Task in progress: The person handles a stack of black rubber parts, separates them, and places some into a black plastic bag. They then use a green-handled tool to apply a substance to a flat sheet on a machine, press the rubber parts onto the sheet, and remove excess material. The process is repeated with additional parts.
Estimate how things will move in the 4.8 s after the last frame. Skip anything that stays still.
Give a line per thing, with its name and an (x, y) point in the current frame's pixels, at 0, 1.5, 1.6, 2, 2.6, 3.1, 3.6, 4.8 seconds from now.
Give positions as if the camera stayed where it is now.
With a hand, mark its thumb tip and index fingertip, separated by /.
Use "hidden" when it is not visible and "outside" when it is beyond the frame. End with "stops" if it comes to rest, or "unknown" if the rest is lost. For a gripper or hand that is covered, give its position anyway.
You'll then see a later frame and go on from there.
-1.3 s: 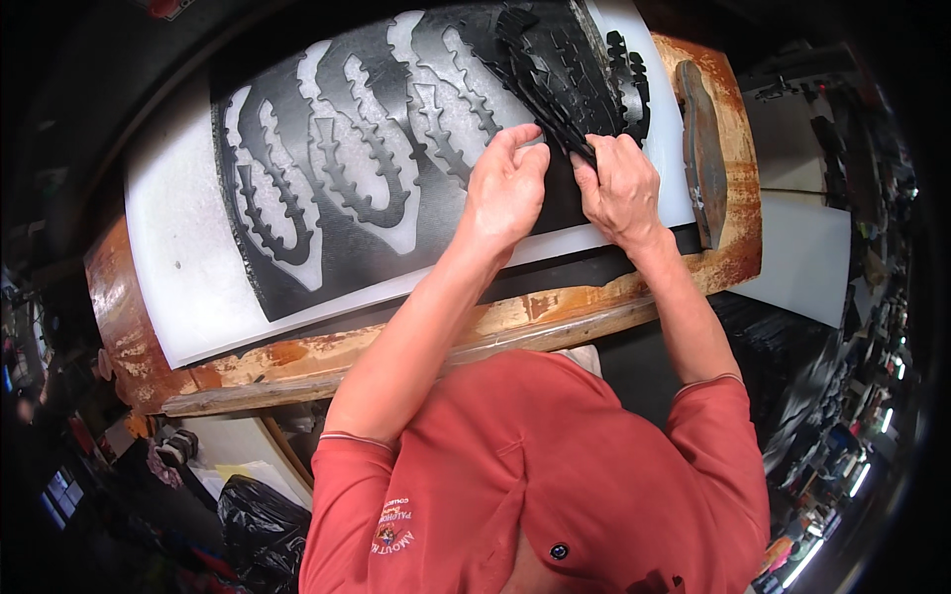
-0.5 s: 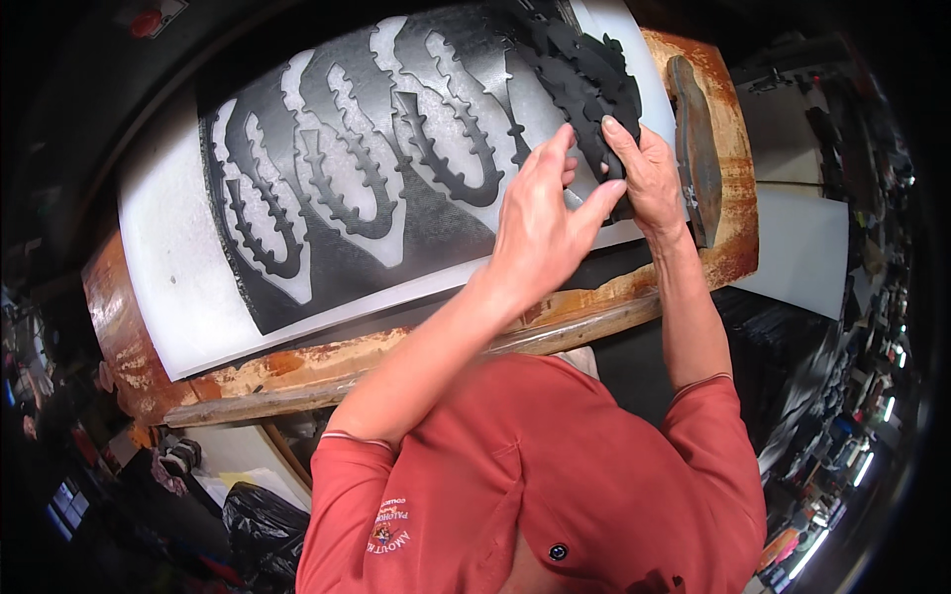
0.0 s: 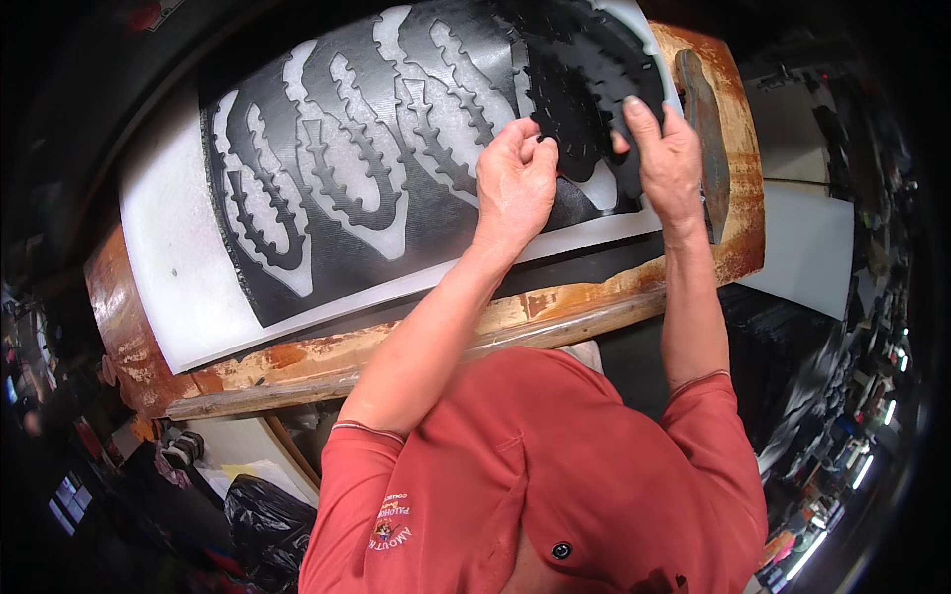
stack of black rubber cut-outs: (591, 92) (795, 47) (800, 42) (729, 47) (466, 198) (479, 224) (436, 242) (90, 353)
left hand: (558, 144)/(543, 129) (544, 142)/(539, 128) (545, 141)/(541, 128) (558, 148)/(521, 112) (464, 242)/(490, 223) (467, 274)/(483, 256) (467, 277)/(470, 268) (110, 355)/(104, 344)
right hand: (621, 103)/(610, 118) (800, 57)/(792, 58) (817, 61)/(809, 61) (728, 95)/(723, 114) (517, 300)/(506, 236) (536, 289)/(533, 245) (498, 289)/(482, 262) (135, 350)/(125, 353)

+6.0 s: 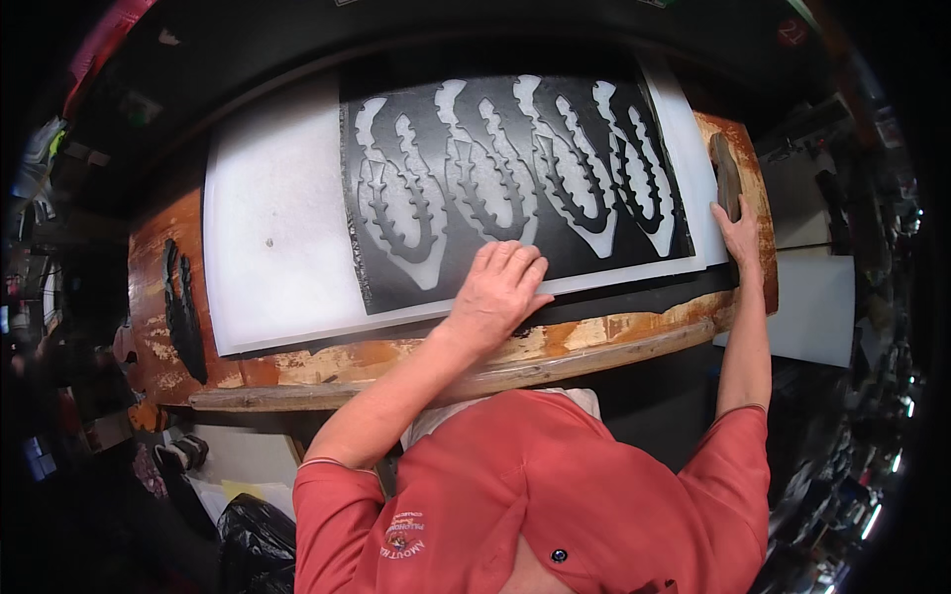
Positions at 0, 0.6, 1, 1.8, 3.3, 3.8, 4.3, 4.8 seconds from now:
large black rubber sheet: (517, 178) (522, 181) (545, 222) (507, 233) stops
sole-shaped metal cutting die: (725, 178) (734, 180) (731, 187) (733, 194) (380, 169) (385, 186) (403, 228) hidden
worn wooden sliding press table: (490, 349) (490, 349) (490, 349) (490, 349) (490, 349) (490, 349) (467, 333) (494, 303)
left hand: (543, 299)/(546, 261) (522, 321)/(542, 281) (573, 440)/(581, 416) (419, 298)/(410, 283) (363, 223)/(358, 191) (359, 230)/(350, 198) (433, 343)/(426, 356) (425, 330)/(409, 348)
right hand: (713, 207)/(740, 196) (715, 197)/(740, 179) (707, 203)/(733, 185) (727, 222)/(740, 194) (401, 241)/(424, 156) (410, 253)/(420, 174) (496, 269)/(507, 241) (730, 241)/(720, 247)

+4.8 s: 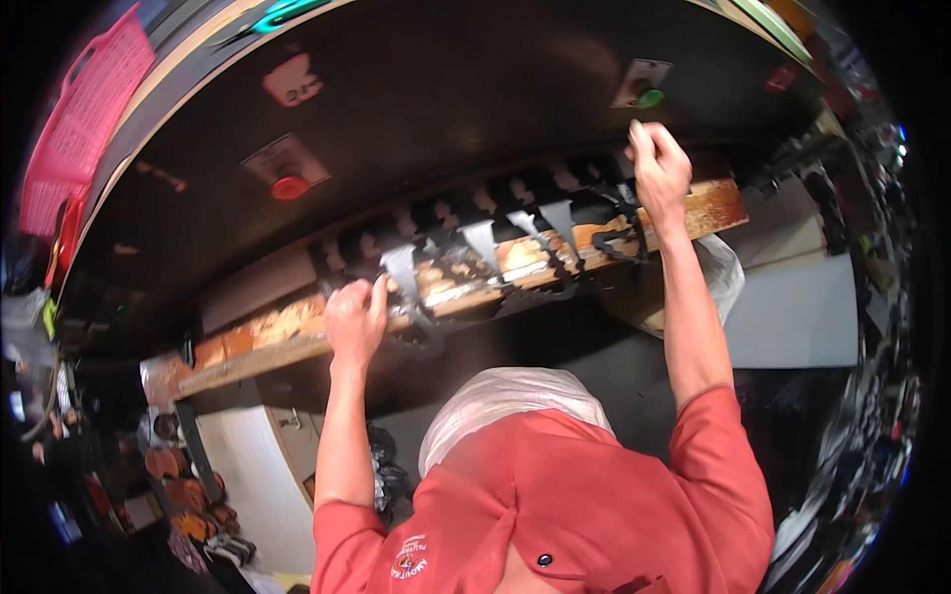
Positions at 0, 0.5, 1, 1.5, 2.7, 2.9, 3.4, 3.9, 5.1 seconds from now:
sole-shaped metal cutting die: hidden hidden hidden (350, 169) (417, 106) (417, 125) (431, 154) stops
worn wooden sliding press table: (461, 282) (435, 287) (419, 288) (409, 316) (371, 289) (371, 289) (371, 289) (433, 294) (467, 279)
left hand: (382, 281)/(370, 302) (386, 279)/(371, 299) (400, 289)/(386, 305) (405, 312)/(393, 317) (389, 205)/(365, 169) (388, 202)/(364, 168) (350, 199)/(346, 186) (407, 300)/(407, 303) (394, 271)/(386, 282)
right hand: (633, 128)/(630, 142) (569, 219)/(578, 225) (595, 203)/(593, 209) (366, 198)/(378, 143) (414, 143)/(423, 96) (422, 173)/(418, 124) (463, 167)/(473, 134) (475, 144)/(481, 130) (564, 219)/(571, 220)

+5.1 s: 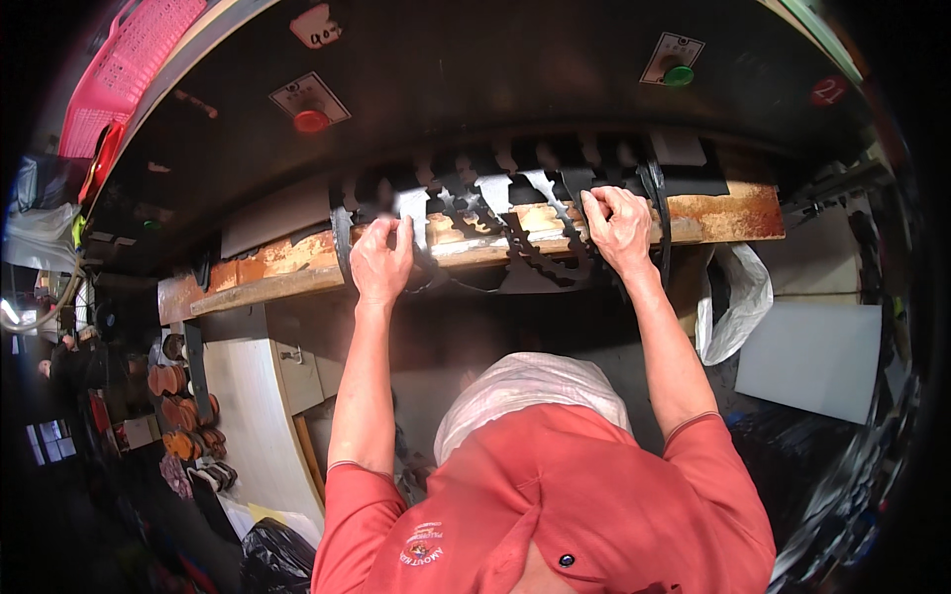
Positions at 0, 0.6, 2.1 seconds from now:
sole-shaped metal cutting die: (463, 111) (463, 111) (519, 75)
worn wooden sliding press table: (475, 238) (448, 241) (441, 223)
left hand: (407, 220)/(397, 230) (420, 232)/(406, 241) (448, 135)/(426, 100)
right hand: (587, 195)/(594, 197) (610, 172)/(615, 168) (521, 121)/(525, 73)

